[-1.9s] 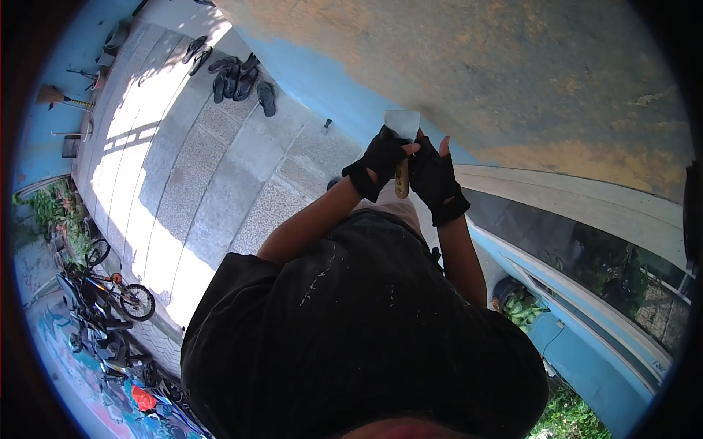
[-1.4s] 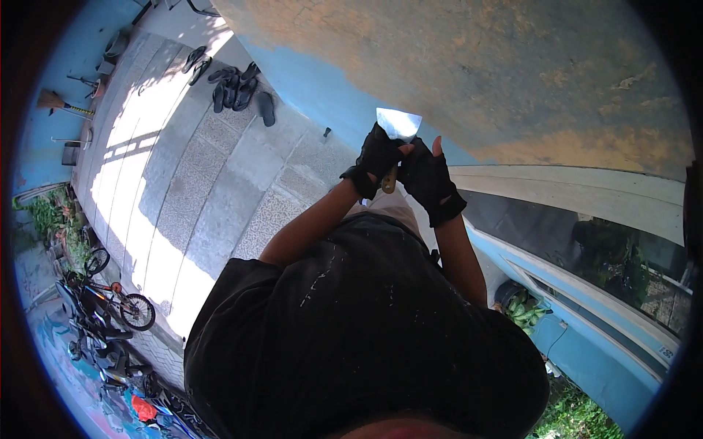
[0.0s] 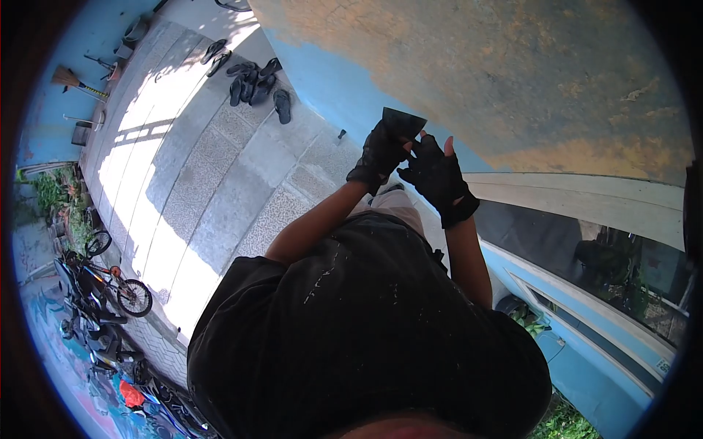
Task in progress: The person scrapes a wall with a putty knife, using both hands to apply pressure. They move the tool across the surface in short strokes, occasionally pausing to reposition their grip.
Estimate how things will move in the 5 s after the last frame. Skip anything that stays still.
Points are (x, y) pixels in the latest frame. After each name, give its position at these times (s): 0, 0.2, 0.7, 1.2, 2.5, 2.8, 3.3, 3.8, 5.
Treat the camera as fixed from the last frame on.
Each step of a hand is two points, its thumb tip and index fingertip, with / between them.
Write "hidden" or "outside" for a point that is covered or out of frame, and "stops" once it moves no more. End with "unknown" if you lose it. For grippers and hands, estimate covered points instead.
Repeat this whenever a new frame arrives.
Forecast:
metal putty knife with wooden handle: (397, 142) (404, 147) (396, 143) (426, 140) (448, 141) (452, 147) (456, 152) (456, 147) (459, 156)
left hand: (410, 147)/(405, 131) (416, 154)/(413, 136) (417, 143)/(407, 129) (425, 126)/(428, 126) (461, 146)/(438, 130) (452, 146)/(453, 140) (446, 137)/(465, 153) (445, 136)/(459, 157) (450, 140)/(458, 163)
right hand: (458, 135)/(412, 130) (476, 138)/(429, 125) (476, 143)/(436, 131) (423, 169)/(419, 167) (451, 164)/(446, 148) (451, 170)/(448, 154) (454, 174)/(452, 166) (462, 162)/(454, 157) (459, 173)/(452, 170)

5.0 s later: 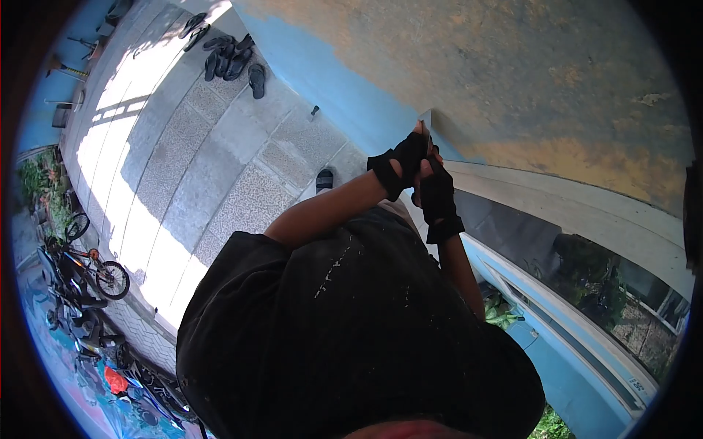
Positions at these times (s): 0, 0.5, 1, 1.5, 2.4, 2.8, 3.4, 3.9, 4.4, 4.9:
metal putty knife with wooden handle: (426, 142) (423, 139) (418, 172) (366, 207) (336, 173) (356, 149) (380, 133) stops
left hand: (418, 123)/(426, 150) (413, 121)/(424, 147) (414, 146)/(423, 172) (356, 179)/(370, 204) (318, 197)/(327, 191) (332, 159)/(332, 165) (355, 139)/(361, 132) (357, 137)/(364, 130) stops
right hand: (424, 161)/(417, 157) (421, 156)/(422, 144) (415, 192)/(405, 203) (366, 226)/(367, 216) (331, 177)/(334, 176) (368, 142)/(369, 143) (396, 129)/(396, 129) stops

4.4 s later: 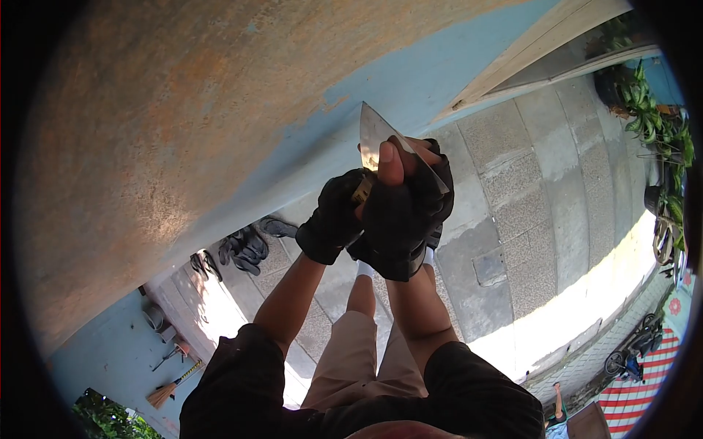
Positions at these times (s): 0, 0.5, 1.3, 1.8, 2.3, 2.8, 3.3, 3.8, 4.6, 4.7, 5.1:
metal putty knife with wooden handle: (384, 162) (382, 162) (408, 137) (388, 154) (402, 141) (390, 150) (397, 143) (381, 157) (378, 157) (375, 156) (385, 153)
left hand: (383, 202)/(374, 182) (374, 199)/(368, 181) (387, 187)/(374, 160) (379, 195)/(368, 171) (385, 190)/(377, 165) (383, 194)/(378, 175) (388, 186)/(385, 168) (376, 196)/(373, 181) (367, 197)/(372, 184) (367, 197)/(363, 180) (386, 188)/(375, 171)
right hand: (383, 149)/(389, 141) (385, 150)/(386, 147) (412, 126)/(416, 112) (390, 141)/(389, 133) (403, 129)/(407, 123) (390, 139)/(401, 131) (395, 134)/(405, 132) (379, 147)/(390, 139) (373, 146)/(382, 148) (375, 145)/(380, 146) (380, 146)/(390, 142)

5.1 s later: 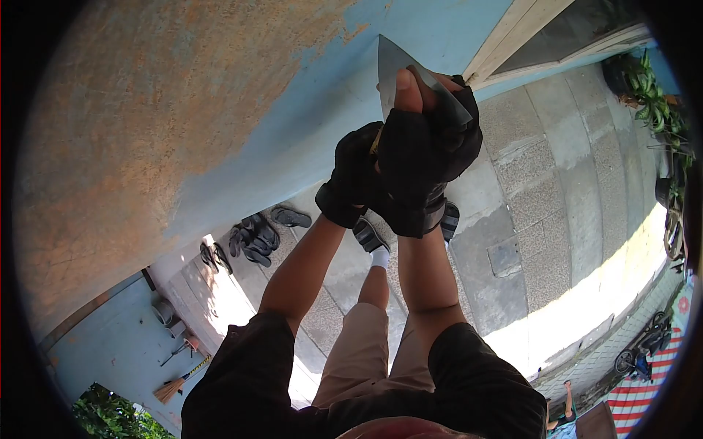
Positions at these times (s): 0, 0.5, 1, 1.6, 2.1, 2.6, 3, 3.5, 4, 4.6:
metal putty knife with wooden handle: (402, 102) (401, 103) (411, 88) (417, 79) (412, 85) (398, 97) (398, 102) (412, 218) (467, 311) (634, 293)
left hand: (404, 147)/(392, 133) (396, 153)/(391, 137) (407, 140)/(400, 127) (414, 142)/(404, 125) (398, 138)/(398, 131) (405, 134)/(400, 130) (401, 147)/(391, 130) (412, 257)/(413, 243) (455, 309)/(482, 293) (622, 316)/(640, 301)
right hand: (399, 76)/(409, 75) (407, 72)/(411, 76) (414, 54)/(420, 65) (420, 33)/(441, 43) (419, 49)/(431, 37) (404, 72)/(414, 63) (405, 72)/(413, 64) (416, 211)/(421, 206) (480, 381)/(492, 321) (614, 334)/(600, 291)

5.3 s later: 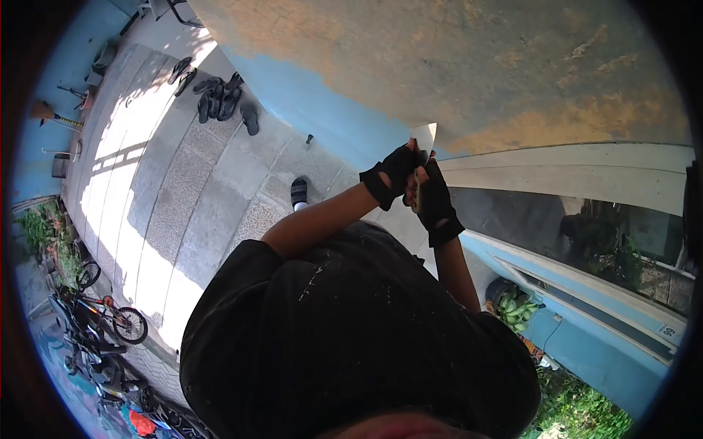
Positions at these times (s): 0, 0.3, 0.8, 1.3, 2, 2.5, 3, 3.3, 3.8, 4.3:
metal putty knife with wooden handle: (422, 155) (426, 151) (420, 144) (417, 149) (425, 146) (414, 142) (417, 144) (419, 144) (417, 142) (416, 138)
left hand: (406, 139)/(428, 157) (417, 135)/(436, 153) (406, 129)/(425, 144) (409, 132)/(418, 151) (410, 131)/(429, 150) (405, 131)/(418, 146) (411, 131)/(421, 150) (407, 131)/(420, 147) stops
right hand: (421, 164)/(415, 161) (425, 165)/(418, 167) (418, 157)/(415, 155) (414, 162)/(415, 152) (428, 157)/(417, 167) (420, 153)/(412, 170) stops

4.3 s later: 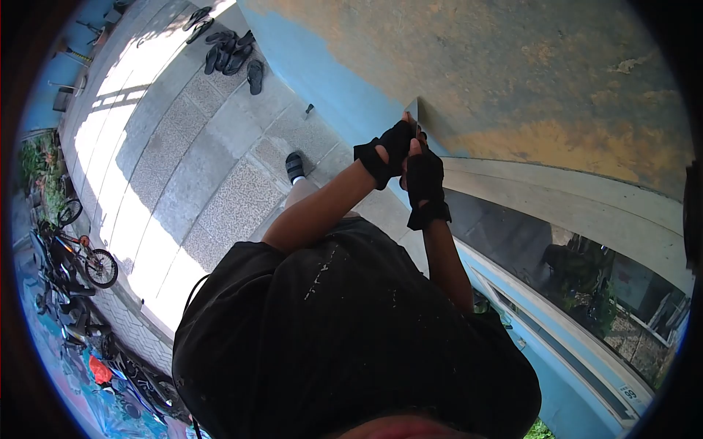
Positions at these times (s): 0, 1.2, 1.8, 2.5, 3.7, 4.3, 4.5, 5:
metal putty knife with wooden handle: (414, 126) (404, 121) (397, 114) (399, 118) (419, 134) (414, 132) (402, 120) (414, 130)
left hand: (407, 112)/(416, 131) (397, 112)/(404, 130) (392, 104)/(398, 121) (394, 105)/(403, 123) (424, 146)/(415, 122) (421, 137)/(416, 123) (406, 127)/(404, 110) (417, 133)/(416, 117)
right hand: (413, 137)/(402, 148) (403, 138)/(394, 143) (396, 130)/(387, 137) (397, 130)/(389, 140) (421, 146)/(404, 153) (402, 153)/(407, 140) (389, 146)/(403, 128) (399, 151)/(410, 132)

